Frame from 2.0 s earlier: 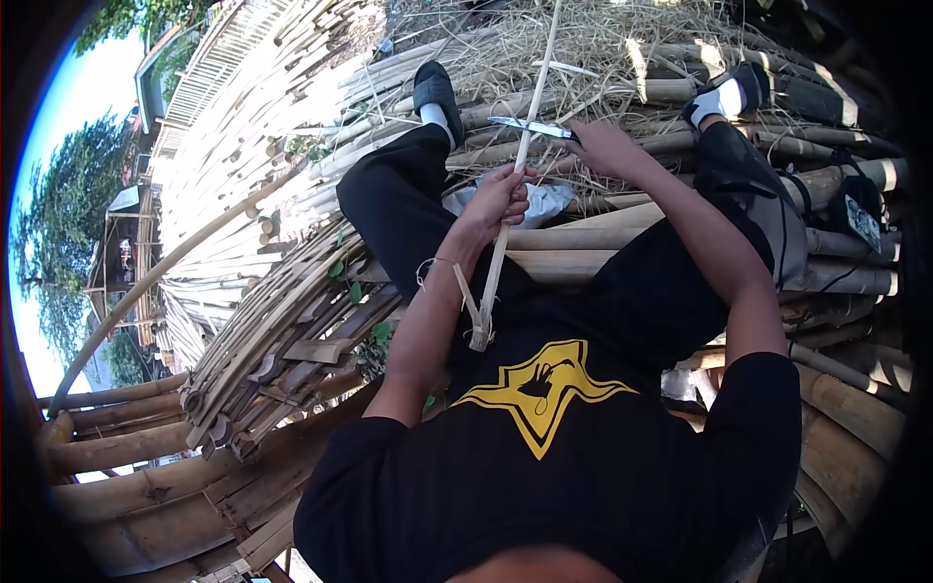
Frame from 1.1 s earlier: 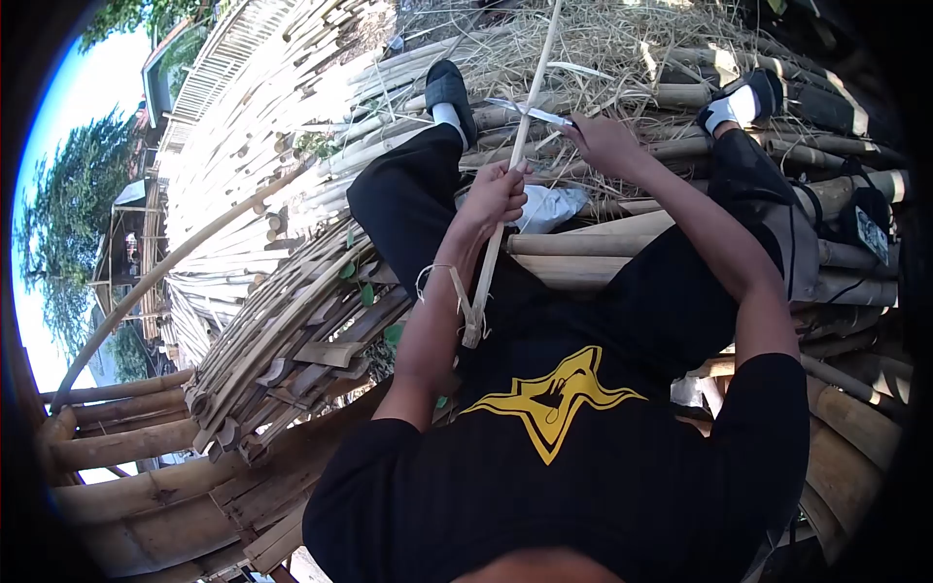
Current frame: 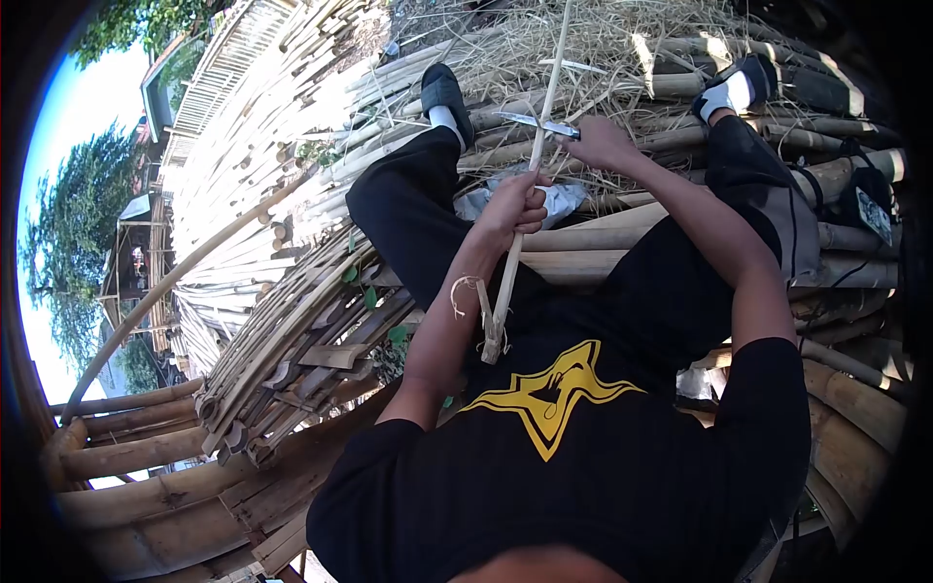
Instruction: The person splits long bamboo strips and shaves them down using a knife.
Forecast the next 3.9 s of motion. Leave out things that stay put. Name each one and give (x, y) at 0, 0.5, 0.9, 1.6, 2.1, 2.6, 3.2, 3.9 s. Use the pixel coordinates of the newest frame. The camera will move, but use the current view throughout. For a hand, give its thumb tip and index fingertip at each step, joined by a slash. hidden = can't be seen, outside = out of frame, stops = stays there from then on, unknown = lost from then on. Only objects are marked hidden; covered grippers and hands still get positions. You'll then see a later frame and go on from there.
long thin bamboo strip: (535, 160) (573, 137) (512, 162) (538, 168) (536, 141) (540, 143) (527, 166) (520, 160)
knife with black handle: (551, 127) (586, 93) (624, 26) (583, 65) (560, 86) (579, 124) (564, 141) (544, 146)
left hand: (537, 171)/(544, 187) (581, 141)/(578, 159) (513, 187)/(511, 206) (522, 216)/(533, 237) (530, 147)/(543, 165) (548, 144)/(552, 155) (551, 181)/(535, 175) (530, 161)/(527, 163)
right hand: (568, 144)/(588, 144) (612, 94)/(618, 94) (630, 39)/(637, 48) (557, 69)/(567, 89) (539, 90)/(556, 113) (589, 138)/(616, 141) (577, 134)/(591, 129) (563, 154)/(582, 152)

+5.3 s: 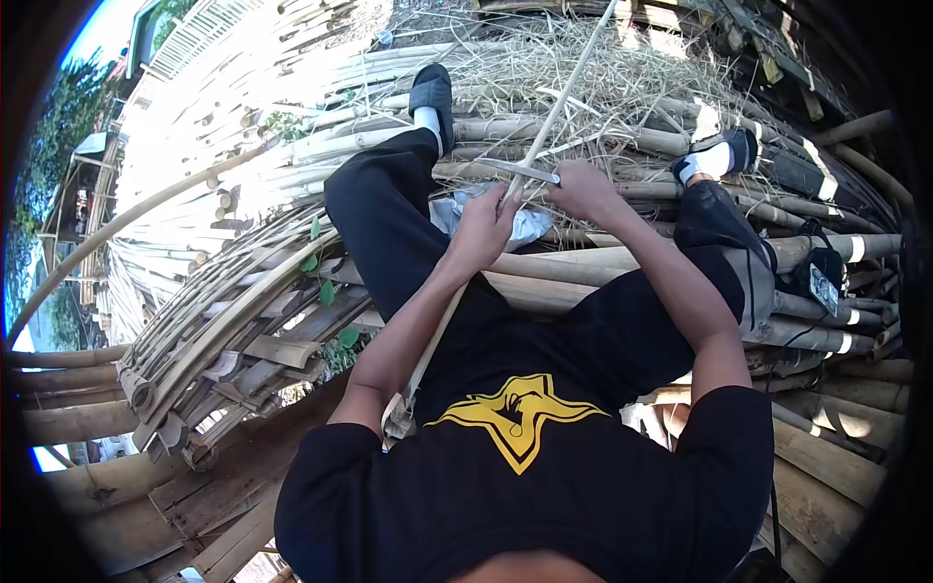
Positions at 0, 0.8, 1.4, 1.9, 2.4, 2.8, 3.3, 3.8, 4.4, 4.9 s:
long thin bamboo strip: (522, 172) (541, 215) (555, 199) (563, 151) (520, 181) (521, 193) (523, 193) (523, 177) (526, 195) (526, 189)
knife with black handle: (531, 173) (618, 131) (621, 124) (591, 126) (537, 187) (548, 189) (548, 186) (626, 123) (603, 130) (552, 168)
left hand: (517, 196)/(509, 206) (518, 258)/(514, 273) (549, 215)/(544, 220) (559, 157)/(561, 172) (525, 187)/(527, 196) (535, 196)/(534, 199) (541, 195)/(541, 198) (529, 169)/(537, 185) (531, 195)/(538, 205) (534, 183)/(542, 191)
right hand: (556, 183)/(569, 182) (621, 106)/(606, 124) (590, 120)/(597, 140) (579, 145)/(583, 161) (550, 205)/(561, 209) (556, 205)/(574, 209) (564, 196)/(572, 192) (623, 136)/(636, 148) (620, 156)/(630, 161) (566, 185)/(579, 191)

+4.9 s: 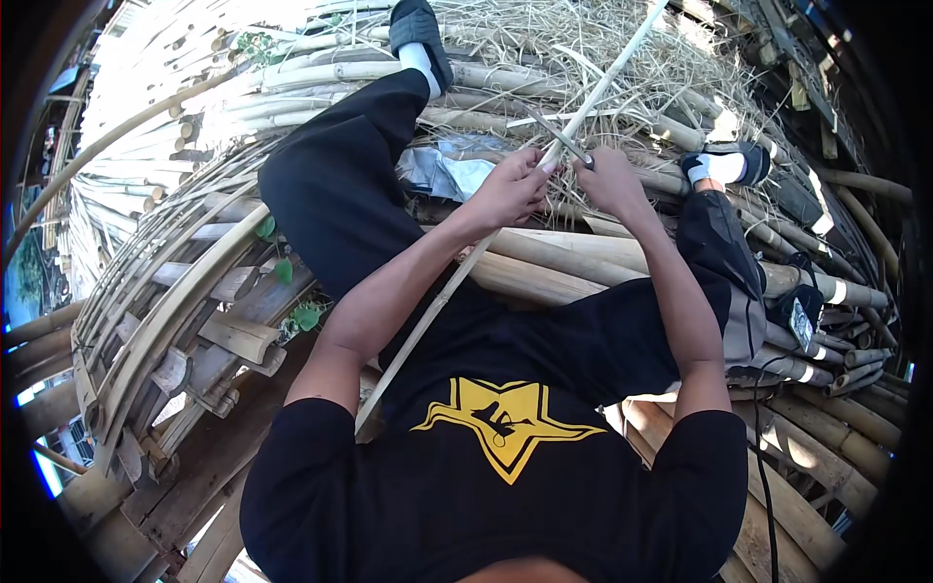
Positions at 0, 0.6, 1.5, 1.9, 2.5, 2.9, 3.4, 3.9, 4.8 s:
knife with black handle: (569, 143) (654, 124) (555, 165) (560, 150) (625, 118) (565, 154) (552, 159) (684, 118) (588, 158)
left hand: (554, 163)/(560, 173) (547, 175)/(551, 185) (549, 173)/(547, 173) (546, 161)/(543, 168) (544, 167)/(545, 173) (542, 173)/(544, 175) (541, 174)/(542, 178) (548, 165)/(554, 180) (561, 171)/(565, 200)
right hand: (581, 166)/(593, 174) (670, 139)/(676, 147) (572, 185)/(586, 185) (581, 162)/(593, 163) (635, 142)/(645, 150) (595, 147)/(601, 149) (581, 167)/(590, 170) (668, 128)/(673, 146) (566, 149)/(573, 165)

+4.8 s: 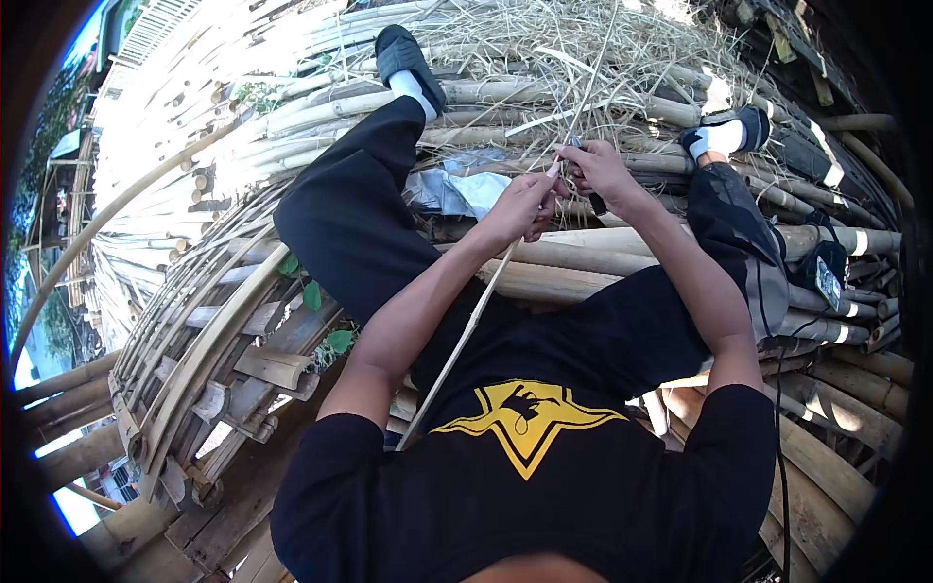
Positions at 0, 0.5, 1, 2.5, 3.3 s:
long thin bamboo strip: (551, 173) (543, 189) (519, 177) (518, 181) (505, 203)
knife with black handle: (580, 153) (572, 139) (541, 168) (592, 109) (529, 196)
left hand: (555, 171)/(565, 198) (554, 192)/(546, 214) (528, 180)/(518, 192) (517, 195)/(506, 199) (529, 161)/(529, 182)
right hand: (558, 148)/(567, 163) (567, 140)/(574, 160) (556, 175)/(568, 181) (619, 122)/(625, 135) (548, 209)/(558, 202)

